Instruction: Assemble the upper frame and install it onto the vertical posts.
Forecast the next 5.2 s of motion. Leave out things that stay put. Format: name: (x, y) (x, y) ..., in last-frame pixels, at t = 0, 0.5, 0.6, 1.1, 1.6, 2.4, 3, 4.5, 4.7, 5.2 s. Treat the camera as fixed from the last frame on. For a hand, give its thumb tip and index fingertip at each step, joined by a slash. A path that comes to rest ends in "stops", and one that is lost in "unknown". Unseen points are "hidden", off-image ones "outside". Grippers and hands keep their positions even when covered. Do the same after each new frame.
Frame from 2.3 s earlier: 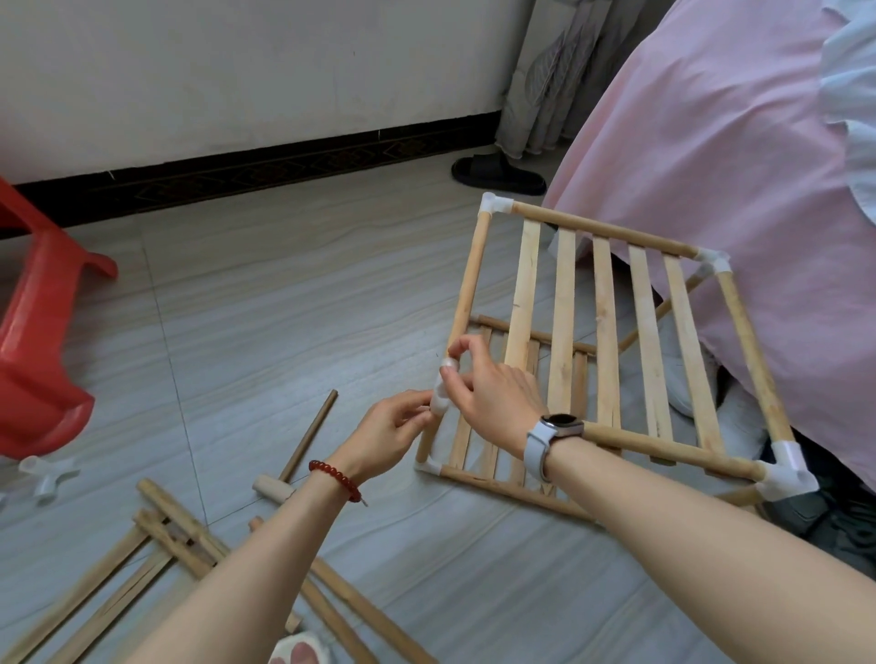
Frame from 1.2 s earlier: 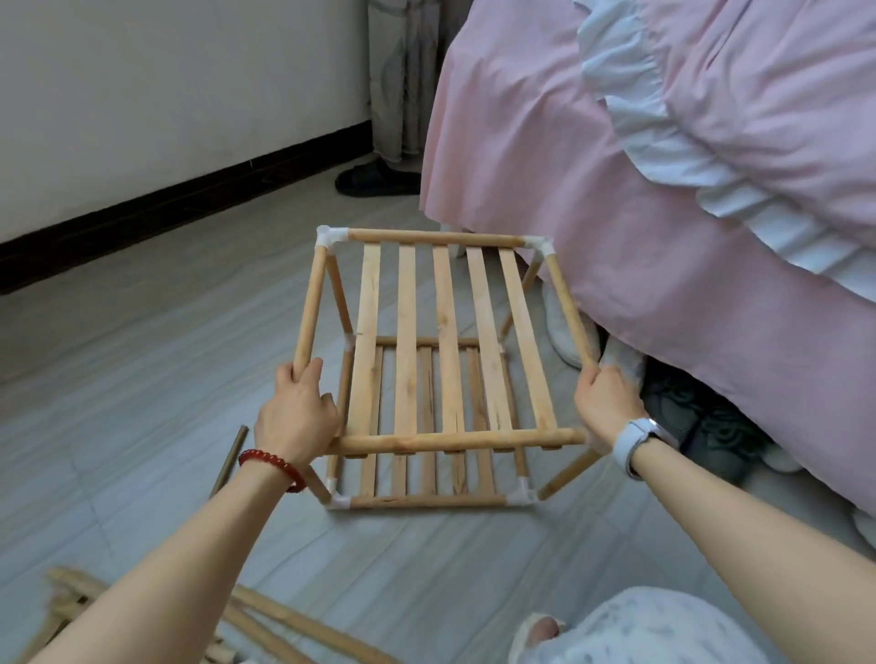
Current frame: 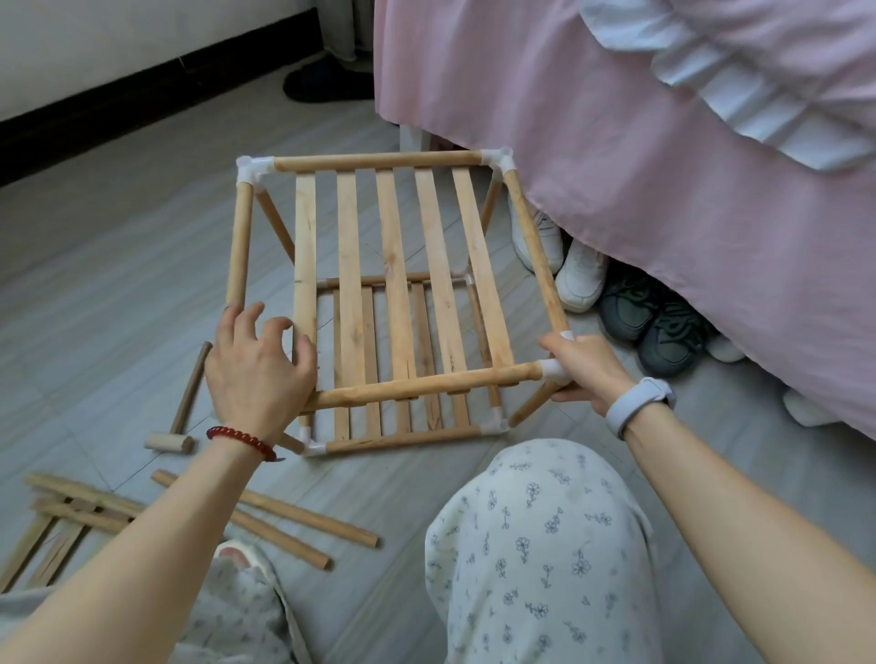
two-tier slatted wooden rack: (394, 294) (396, 294) (402, 297) (399, 278) (393, 246) (387, 250) (386, 247) (385, 245) (387, 247) (395, 256)
left hand: (298, 333)/(284, 324) (293, 329)/(276, 327) (296, 327)/(281, 326) (428, 369)/(417, 341) (436, 323)/(416, 321) (433, 325)/(415, 318) (435, 319)/(412, 319) (439, 310)/(411, 307) (436, 316)/(412, 311) (353, 284)/(345, 262)
right hand: (539, 340)/(544, 352) (537, 355)/(537, 364) (540, 358)/(538, 367) (537, 332)/(534, 348) (532, 327)/(531, 327) (528, 331)/(524, 332) (528, 324)/(523, 327) (493, 375)/(490, 365) (528, 352)/(522, 338) (530, 252)/(546, 263)

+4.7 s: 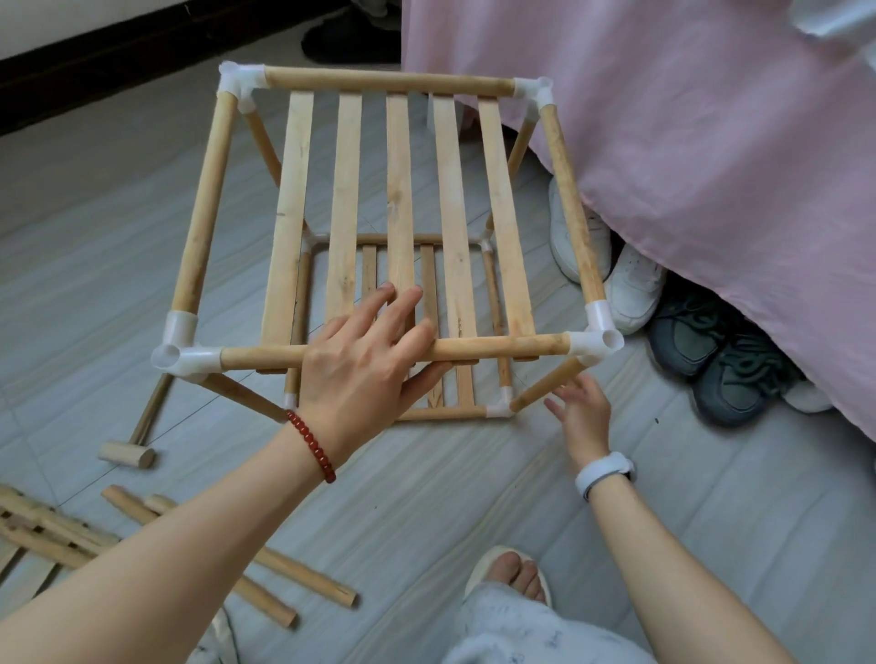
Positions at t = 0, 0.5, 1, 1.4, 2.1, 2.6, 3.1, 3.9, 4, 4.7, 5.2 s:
two-tier slatted wooden rack: (397, 240) (410, 253) (411, 270) (418, 254) (444, 255) (464, 244) (337, 343) stops
wooden dowel post: hidden hidden hidden hidden hidden (101, 520) (101, 520) (101, 520) (101, 520) (143, 514) (143, 517)
left hand: (443, 348)/(413, 334) (330, 297)/(327, 263) (284, 314)/(279, 249) (292, 286)/(291, 233) (282, 282)/(282, 239) outside outside outside outside outside outside
right hand: (562, 388)/(556, 368) (582, 266)/(602, 281) (588, 277)/(614, 248) (566, 266)/(579, 238) (546, 287)/(547, 334) (167, 395)/(194, 379) outside (114, 565)/(139, 533) (138, 549)/(159, 525) (105, 532)/(93, 490) (83, 510)/(78, 484)

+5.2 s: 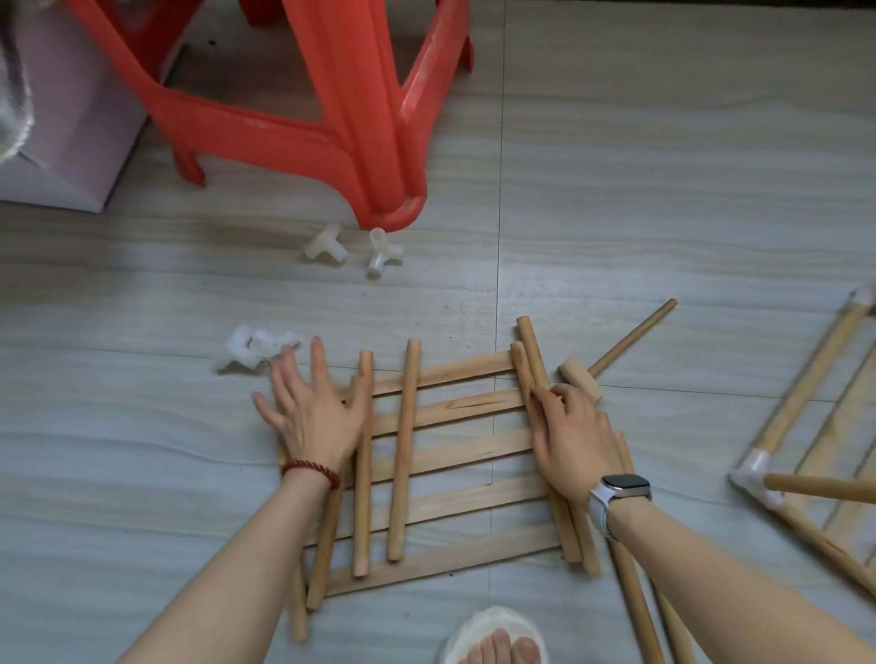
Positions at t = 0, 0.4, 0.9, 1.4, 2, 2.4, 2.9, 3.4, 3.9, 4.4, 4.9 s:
wooden dowel post: (545, 449) (541, 452) (539, 449) (539, 449) (539, 449) (539, 449) (539, 449) (539, 449) (539, 449) (522, 436) (809, 378)
wooden dowel post: (330, 513) (330, 513) (330, 513) (330, 513) (330, 513) (330, 513) (330, 513) (360, 478) (389, 488) (508, 512) (724, 577)
wooden dowel post: (364, 463) (364, 463) (364, 463) (364, 463) (364, 463) (364, 463) (364, 463) (371, 448) (397, 448) (472, 473) (621, 469)
wooden dowel post: (404, 449) (404, 449) (404, 449) (404, 449) (404, 449) (404, 449) (432, 453) (371, 420) (394, 434) (435, 447) (533, 394)
white plastic corner connector: (274, 344) (281, 345) (311, 321) (604, 410) outside outside (645, 431) (636, 439) (643, 443) (615, 460) (615, 460)
left hand: (364, 376)/(317, 341) (291, 354)/(292, 343) (318, 337)/(323, 319) (599, 378)/(622, 413) outside outside (438, 433)/(394, 412) (372, 449)/(345, 429) (391, 451)/(366, 410) (458, 434)/(455, 418) (550, 358)/(544, 367)
right hand: (540, 418)/(535, 384) (533, 420)/(530, 388) (551, 410)/(542, 392) (613, 419)/(604, 369) outside outside (647, 439)/(650, 415) (642, 450)/(650, 418) (645, 452)/(656, 414) (535, 523)/(556, 496) (728, 435)/(760, 444)

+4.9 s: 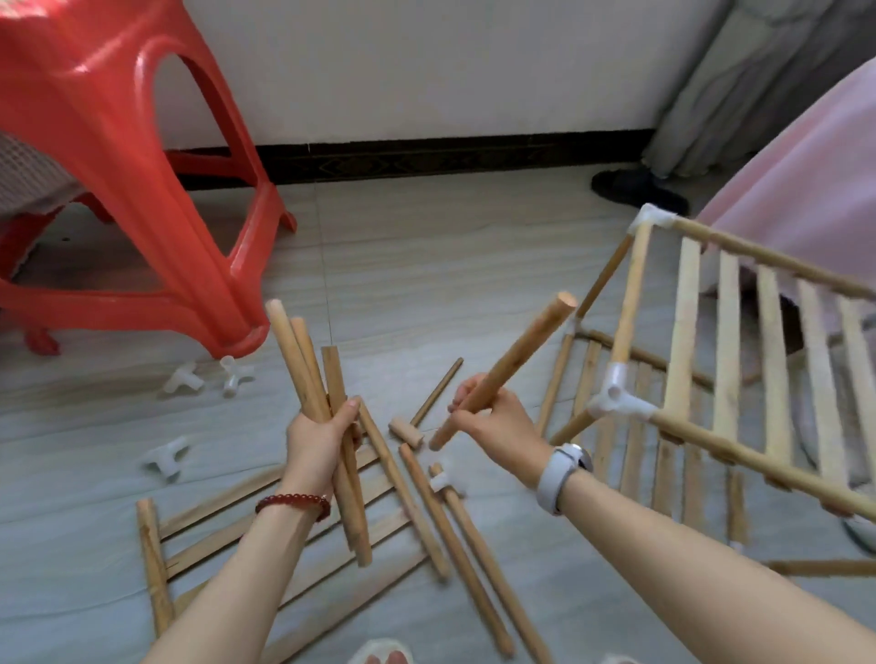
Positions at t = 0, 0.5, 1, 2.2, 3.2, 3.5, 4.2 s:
two-tier slatted wooden rack: (725, 383) (725, 383) (725, 383) (725, 383) (695, 363) (690, 368) (698, 368)
wooden dowel post: (502, 371) (826, 323) (821, 316) (746, 305) outside stops
wooden dowel post: (348, 455) (668, 442) (591, 416) (607, 475) outside outside outside
wooden dowel post: (328, 431) (720, 383) (627, 381) (754, 484) outside outside outside
wooden dowel post: (316, 418) (658, 327) (585, 316) (628, 367) outside outside outside
left hand: (356, 400)/(353, 407) (622, 308)/(601, 303) (561, 293)/(538, 288) (591, 324)/(579, 325) (835, 481)/(851, 495) (817, 476)/(827, 481) (806, 464)/(826, 470)
right hand: (452, 415)/(460, 413) outside (854, 218)/(859, 295) (727, 241)/(742, 277) outside outside outside

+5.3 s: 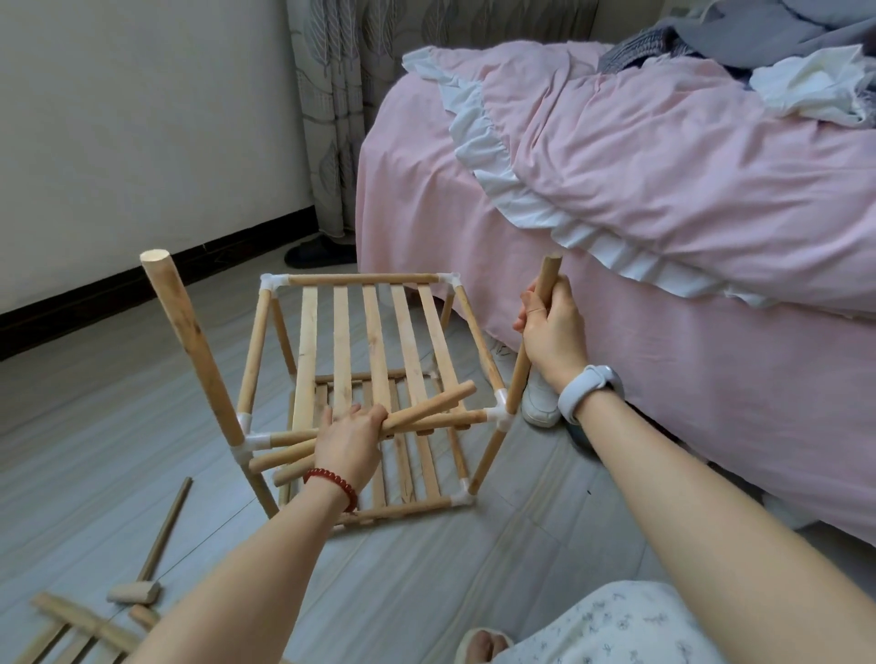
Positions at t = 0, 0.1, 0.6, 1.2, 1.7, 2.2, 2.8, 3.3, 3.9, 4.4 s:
two-tier slatted wooden rack: (372, 386) (377, 383) (324, 400) (252, 401) (252, 401) (279, 391) (289, 399) (243, 411) (231, 430) (228, 412)
wooden dowel post: (531, 335) (514, 343) (202, 454) (50, 447) outside stops
wooden dowel post: (367, 441) (345, 439) (154, 408) outside (348, 357) (453, 337) (421, 362) (332, 381) (337, 402) (331, 401)
wooden dowel post: (363, 427) (339, 426) (156, 389) outside (282, 400) (326, 445) (302, 453) (241, 437) (215, 443) (272, 414)
left hand: (363, 428)/(388, 423) (346, 426)/(367, 422) (178, 400)/(185, 397) outside (313, 408)/(315, 423) (342, 444)/(338, 406) (302, 451)/(319, 452) (252, 437)/(254, 453) (244, 429)/(248, 444) (308, 414)/(281, 446)
right hand: (526, 286)/(525, 293) (504, 291)/(506, 298) (219, 397)/(212, 393) (8, 357)/(7, 329) (353, 307)/(361, 299) (457, 308)/(469, 302) (405, 329)/(419, 336) (304, 344)/(313, 346) (316, 381)/(319, 378) (287, 357)/(287, 300)

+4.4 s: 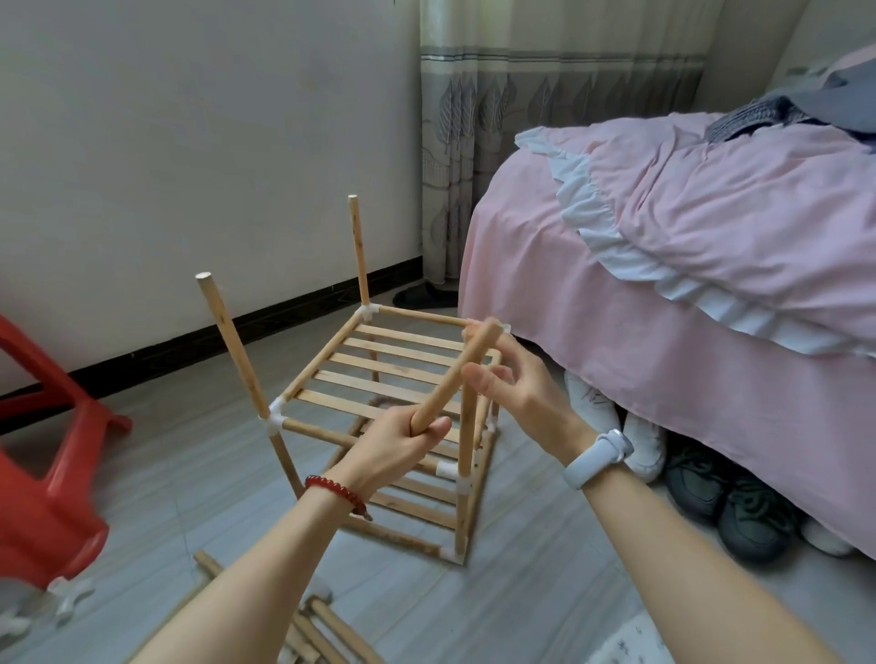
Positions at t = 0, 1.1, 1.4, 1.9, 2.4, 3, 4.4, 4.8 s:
two-tier slatted wooden rack: (394, 408) (412, 410) (416, 416) (385, 423) (395, 425) (413, 406) (473, 410) (473, 410)
wooden dowel post: (468, 411) (444, 413) (356, 423) (275, 409) (254, 421) (267, 402) (372, 435) (372, 435)
wooden dowel post: (424, 415) (583, 406) (561, 370) (538, 366) (550, 368) (549, 341) (551, 387) hidden
white plastic corner connector: (316, 593) (316, 593) (316, 593) (316, 593) (316, 593) (316, 593) (316, 593) (298, 590)
left hand: (449, 419)/(429, 440) (473, 422)/(459, 443) (391, 428)/(370, 445) (280, 394)/(294, 422) (271, 399)/(284, 428) (287, 383)/(296, 409) (157, 565)/(154, 565) outside
right hand: (459, 365)/(455, 327) (568, 354)/(572, 367) (570, 338)/(577, 352) (546, 329)/(557, 342) (561, 314)/(574, 319) (542, 307)/(552, 318) (333, 523)/(338, 533) (302, 588)/(298, 584)

